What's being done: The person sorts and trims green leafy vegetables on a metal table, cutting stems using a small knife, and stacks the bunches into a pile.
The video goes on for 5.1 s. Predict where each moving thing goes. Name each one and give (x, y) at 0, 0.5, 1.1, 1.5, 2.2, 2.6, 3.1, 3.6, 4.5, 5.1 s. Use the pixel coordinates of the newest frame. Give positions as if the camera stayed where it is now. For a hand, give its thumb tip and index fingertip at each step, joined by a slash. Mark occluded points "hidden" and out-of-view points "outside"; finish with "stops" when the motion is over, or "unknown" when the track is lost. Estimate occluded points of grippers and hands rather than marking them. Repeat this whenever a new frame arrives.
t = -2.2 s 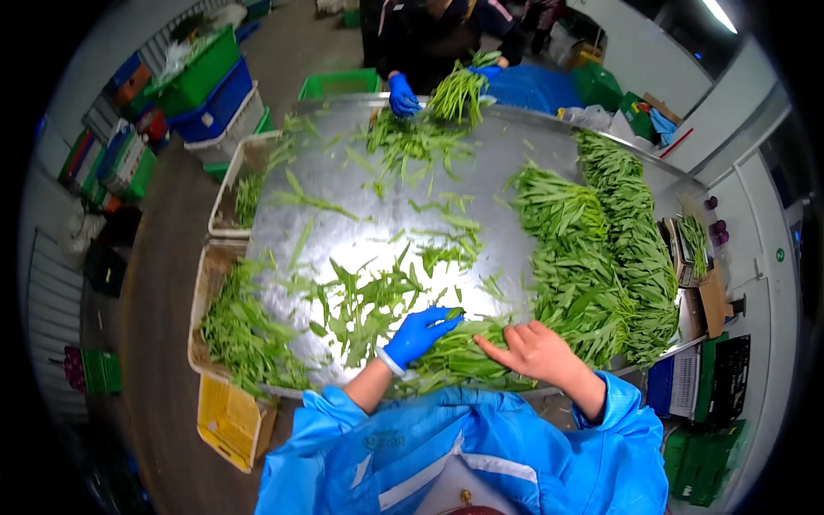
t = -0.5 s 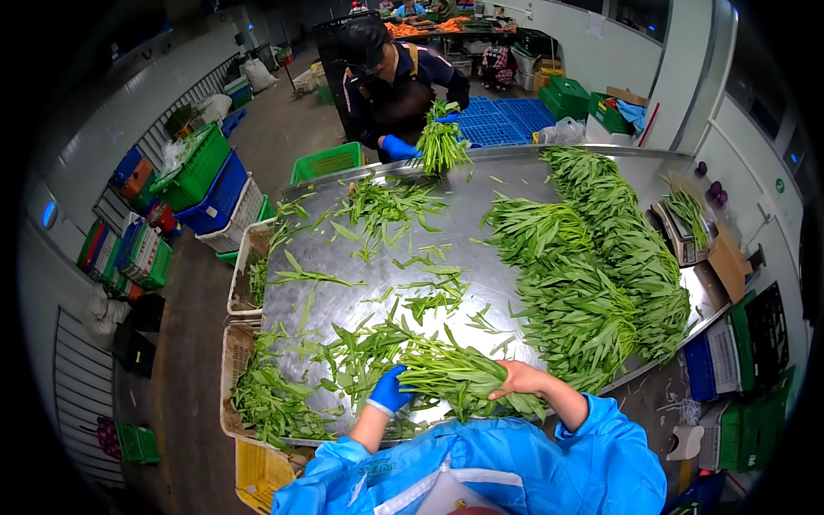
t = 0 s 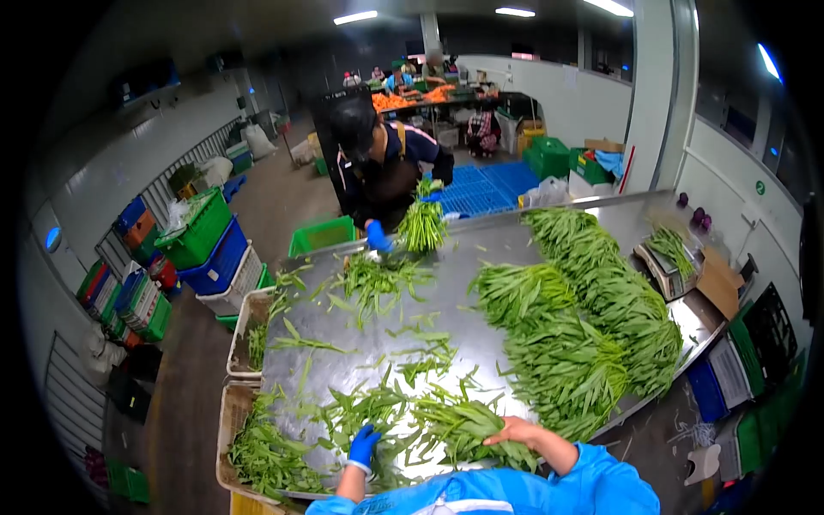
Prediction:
bunch of green leafy vegetables: (470, 426) (538, 338) (573, 326) (571, 176) (611, 350) (483, 358) (567, 456) (648, 442) (516, 464) (469, 430)
left hand: (377, 436)/(375, 429) (458, 294)/(460, 285) (492, 300)/(499, 300) (421, 145)/(429, 164) (502, 413)/(502, 394) (386, 400)/(388, 379) (387, 495)/(387, 482) (478, 500)/(481, 494) (441, 464)/(451, 456) (417, 447)/(414, 426)
right hand: (485, 447)/(481, 430) (555, 356)/(552, 357) (590, 342)/(585, 343) (585, 203)/(581, 203) (629, 350)/(614, 332) (539, 337)/(474, 315) (598, 425)/(568, 431) (672, 435)/(660, 416) (547, 485)/(541, 447) (497, 464)/(493, 430)

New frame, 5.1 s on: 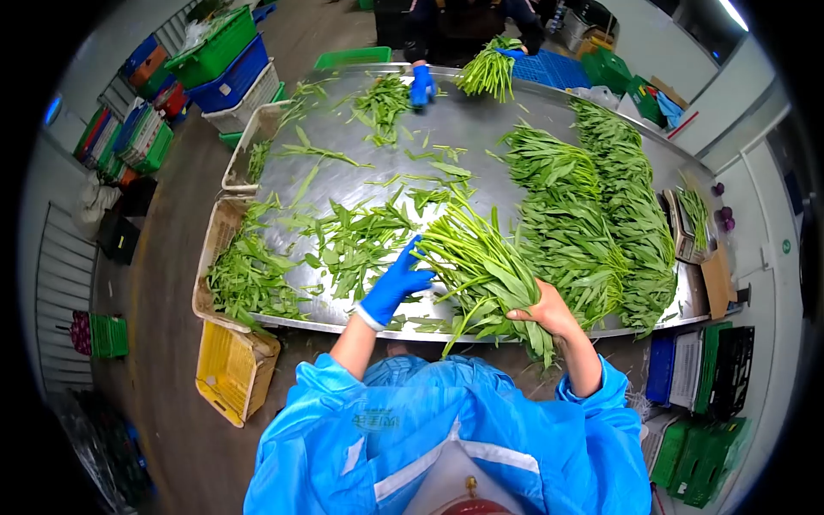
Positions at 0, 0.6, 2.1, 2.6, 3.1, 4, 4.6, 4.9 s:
bunch of green leafy vegetables: (487, 268) (468, 243) (489, 229) (482, 235) (441, 216) (408, 288) (536, 184) (438, 222)
left hand: (426, 271)/(427, 247) (362, 220)/(361, 210) (435, 200)/(451, 204) (393, 195)/(390, 183) (422, 215)/(445, 207) (429, 263)/(438, 252) (437, 255)/(440, 238) (372, 240)/(373, 231)
right hand: (507, 317)/(510, 277) (487, 287)/(489, 261) (507, 263)/(500, 251) (502, 264)/(496, 254) (468, 274)/(477, 232) (458, 250)/(431, 232) (533, 242)/(538, 238) (453, 252)/(449, 254)

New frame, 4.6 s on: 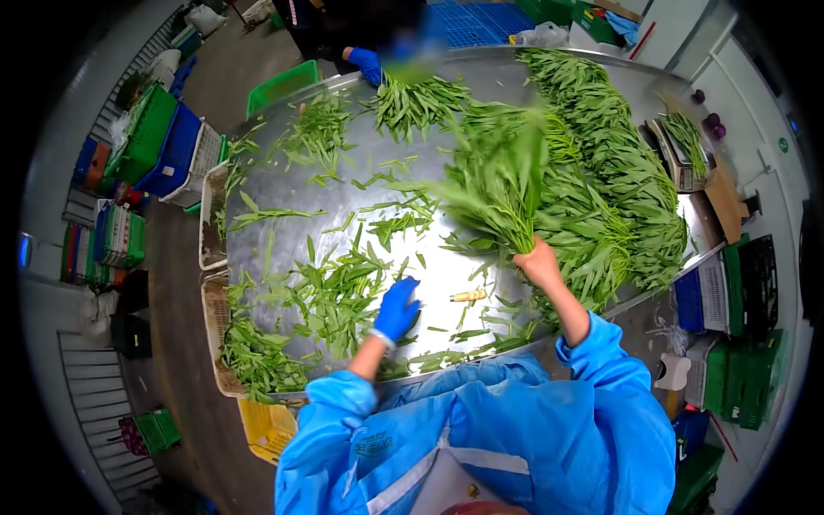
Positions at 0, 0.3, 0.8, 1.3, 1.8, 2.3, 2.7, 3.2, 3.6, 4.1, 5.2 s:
bunch of green leafy vegetables: (500, 187) (402, 269) (413, 250) (413, 257) (418, 255) (483, 181) (471, 201) (478, 182) (489, 156) (410, 248) (409, 258)
left hand: (413, 300)/(411, 281) (347, 298)/(345, 287) (408, 294)/(422, 298) (423, 297)/(431, 296) (424, 304)/(428, 296) (381, 290)/(383, 273) (391, 289)/(388, 270) (393, 285)/(392, 269) (395, 284)/(396, 270) (430, 296)/(426, 285) (422, 301)/(427, 295)
right hand: (513, 258)/(518, 249) (428, 298)/(425, 300) (418, 293)/(410, 299) (436, 300)/(438, 297) (443, 296)/(443, 291) (491, 210)/(488, 213) (476, 250)/(484, 246) (481, 242)/(481, 241) (470, 229)/(469, 225) (434, 278)/(434, 275) (434, 303)/(433, 290)

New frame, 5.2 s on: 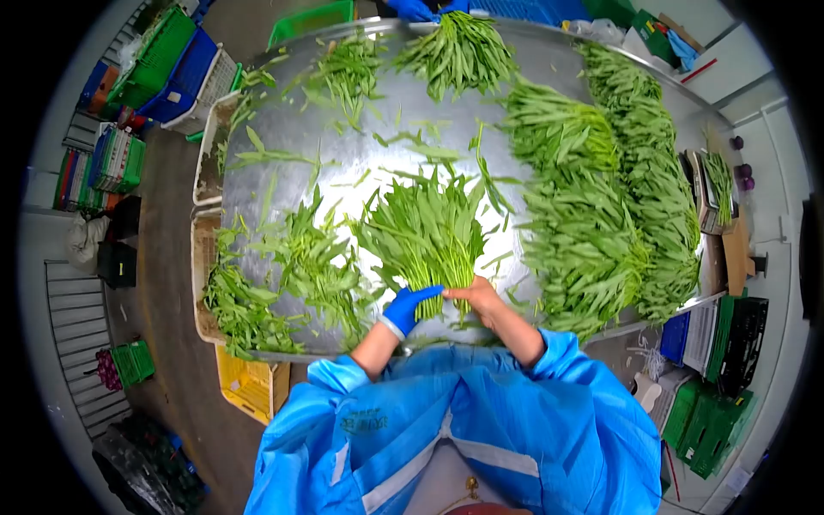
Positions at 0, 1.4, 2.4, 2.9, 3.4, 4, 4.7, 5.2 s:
bunch of green leafy vegetables: (427, 238) (441, 241) (425, 248) (424, 251) (421, 255) (426, 253) (468, 182) (420, 251)
left hand: (433, 289)/(438, 281) (424, 295)/(433, 292) (438, 296)/(439, 283) (430, 296)/(439, 290) (425, 303)/(430, 297) (395, 309)/(402, 306) (378, 288)/(383, 266) (427, 320)/(431, 297)
right hand: (446, 294)/(446, 278) (457, 287)/(456, 279) (444, 306)/(447, 292) (437, 306)/(437, 292) (438, 307)/(439, 293) (457, 294)/(455, 282) (479, 249)/(477, 238) (432, 307)/(429, 298)

